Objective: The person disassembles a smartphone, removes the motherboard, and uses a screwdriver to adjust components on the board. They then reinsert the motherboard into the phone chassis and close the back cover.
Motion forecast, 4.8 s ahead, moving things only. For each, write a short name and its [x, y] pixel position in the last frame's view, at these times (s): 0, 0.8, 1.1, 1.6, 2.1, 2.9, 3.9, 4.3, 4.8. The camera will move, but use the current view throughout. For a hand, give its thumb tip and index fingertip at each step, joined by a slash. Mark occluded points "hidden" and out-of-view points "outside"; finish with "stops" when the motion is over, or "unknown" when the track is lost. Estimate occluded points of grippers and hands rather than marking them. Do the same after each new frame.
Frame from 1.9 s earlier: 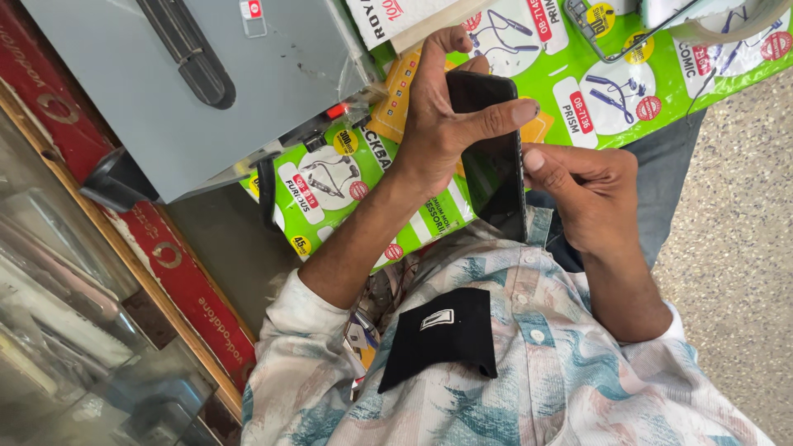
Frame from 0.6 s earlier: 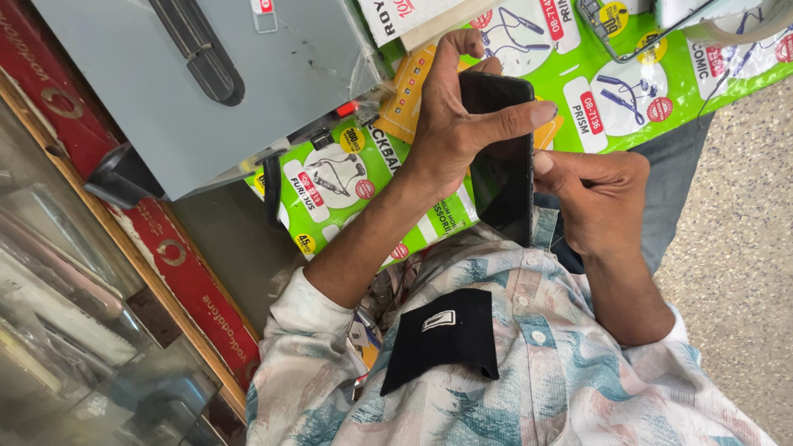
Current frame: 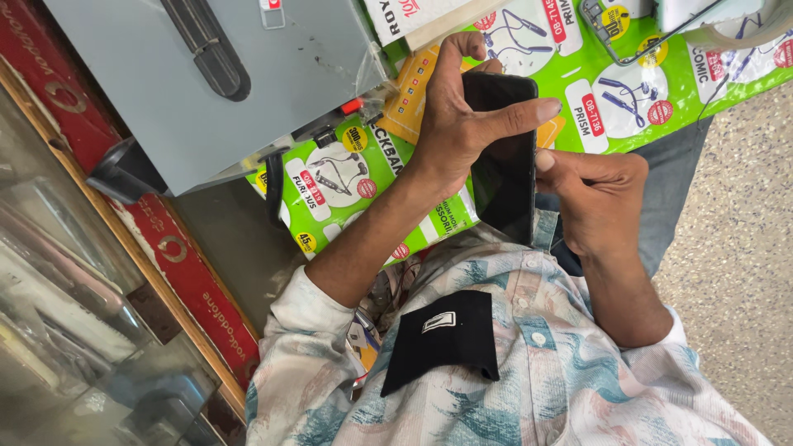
black Oppo smartphone: [506, 159] [504, 157] [502, 157] [498, 159] [489, 174] [489, 174] [489, 173] [490, 171] [487, 164]
left hand: [544, 116]/[493, 54] [539, 115]/[491, 57] [535, 115]/[487, 58] [536, 118]/[495, 56] [536, 146]/[508, 92] [538, 149]/[513, 100] [542, 145]/[517, 101] [543, 136]/[511, 98] [543, 127]/[505, 88]
right hand: [545, 162]/[543, 161] [541, 164]/[539, 158] [539, 164]/[537, 158] [535, 165]/[532, 161] [527, 197]/[518, 177] [527, 197]/[518, 181] [530, 193]/[522, 177] [534, 180]/[526, 166] [527, 177]/[519, 162]

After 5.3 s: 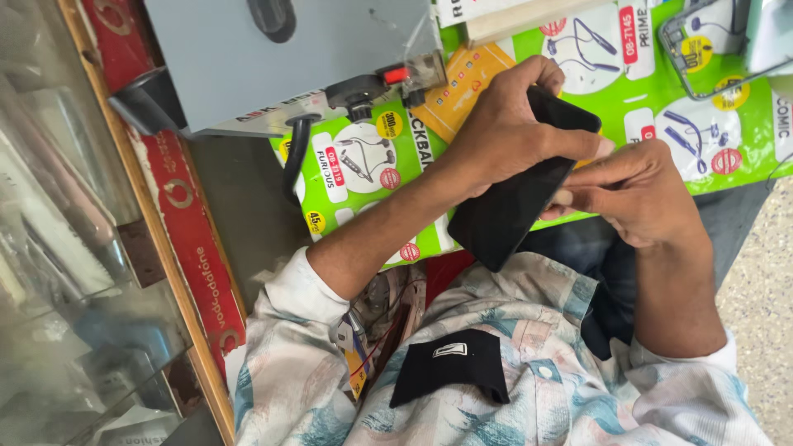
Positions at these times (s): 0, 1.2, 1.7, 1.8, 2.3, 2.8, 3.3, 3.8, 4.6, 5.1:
black Oppo smartphone: [524, 180] [525, 179] [525, 180] [526, 180] [525, 179] [532, 145] [598, 114] [671, 128] [610, 155] [583, 139]
left hand: [593, 147]/[561, 101] [597, 146]/[558, 102] [596, 147]/[559, 104] [596, 147]/[561, 101] [596, 147]/[556, 105] [590, 84]/[533, 60] [566, 60]/[573, 50] [619, 144]/[600, 22] [598, 134]/[596, 87] [594, 121]/[578, 78]
right hand: [572, 199]/[564, 181] [567, 202]/[565, 184] [569, 203]/[566, 185] [568, 203]/[566, 183] [568, 205]/[565, 185] [596, 188]/[559, 150] [649, 123]/[609, 107] [703, 140]/[623, 142] [625, 248]/[585, 170] [685, 191]/[563, 148]

